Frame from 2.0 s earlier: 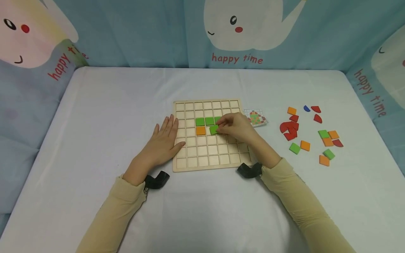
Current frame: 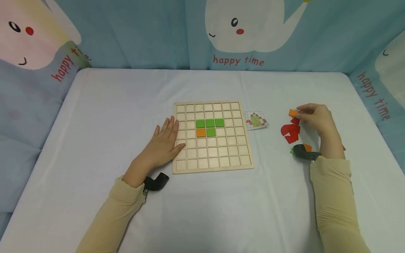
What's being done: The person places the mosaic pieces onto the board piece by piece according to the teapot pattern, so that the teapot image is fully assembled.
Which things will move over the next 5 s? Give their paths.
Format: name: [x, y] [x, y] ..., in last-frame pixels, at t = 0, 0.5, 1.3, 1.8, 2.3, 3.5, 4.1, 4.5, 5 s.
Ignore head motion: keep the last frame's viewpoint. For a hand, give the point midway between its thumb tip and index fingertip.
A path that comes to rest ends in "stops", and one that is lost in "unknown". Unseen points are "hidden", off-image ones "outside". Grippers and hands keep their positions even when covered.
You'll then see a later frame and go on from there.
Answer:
orange square tile: [294, 113] [293, 114] [275, 107] [226, 127] [221, 131] stops
right hand: [295, 111] [292, 113] [275, 105] [225, 124] [220, 128] [273, 113] [300, 129] [295, 146] [291, 151]

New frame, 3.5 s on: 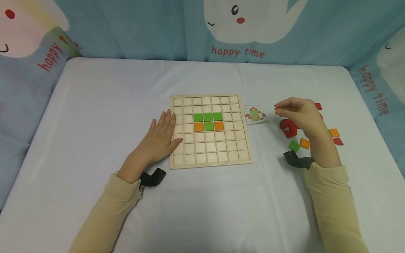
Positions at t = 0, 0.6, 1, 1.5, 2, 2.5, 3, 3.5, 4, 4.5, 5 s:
green square tile: [294, 146] [294, 146] [294, 146] [293, 146] [292, 147] [289, 146] [273, 139] [246, 132] [212, 136] [205, 136] [201, 138]
right hand: [273, 108] [299, 124] [294, 142] [290, 147] [289, 148] [286, 146] [271, 137] [244, 130] [210, 133] [201, 134] [197, 135]

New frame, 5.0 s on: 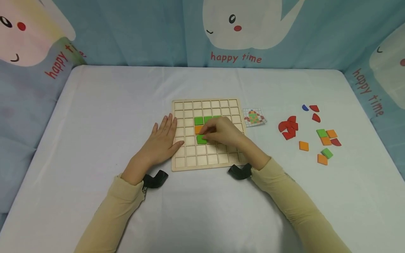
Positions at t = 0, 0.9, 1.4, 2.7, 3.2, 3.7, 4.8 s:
orange square tile: [304, 146] [304, 146] [304, 146] [304, 145] [305, 146] [276, 138] [211, 137]
right hand: [197, 137] [215, 132] [252, 133] [303, 146] [304, 147] [276, 137] [209, 136]

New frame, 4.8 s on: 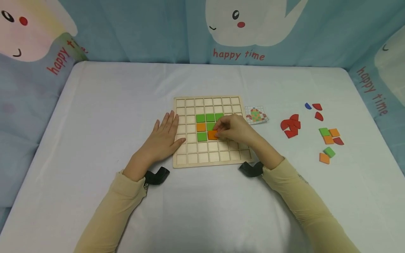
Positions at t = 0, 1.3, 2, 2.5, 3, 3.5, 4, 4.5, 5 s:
right hand: [210, 134] [228, 131] [263, 127] [285, 127] [298, 127] [317, 129] [331, 147] [329, 150] [322, 148]

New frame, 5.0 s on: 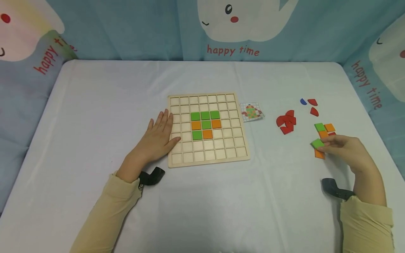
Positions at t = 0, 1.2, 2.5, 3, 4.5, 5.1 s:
green square tile: [318, 144] [274, 128] [218, 132] stops
right hand: [318, 144] [274, 126] [216, 131] [216, 131] [303, 140] [320, 146]

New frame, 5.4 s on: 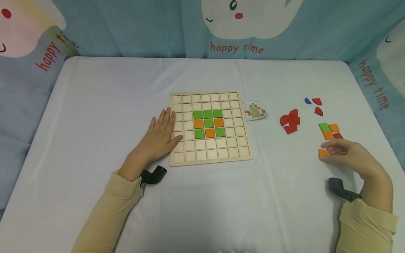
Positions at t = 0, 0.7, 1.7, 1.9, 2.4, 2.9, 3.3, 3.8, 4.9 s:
orange square tile: [323, 153] [317, 151] [284, 140] [275, 138] [240, 136] [221, 139] [204, 144] [202, 146] [200, 145]
right hand: [319, 152] [313, 153] [280, 140] [271, 138] [236, 136] [218, 139] [202, 143] stops

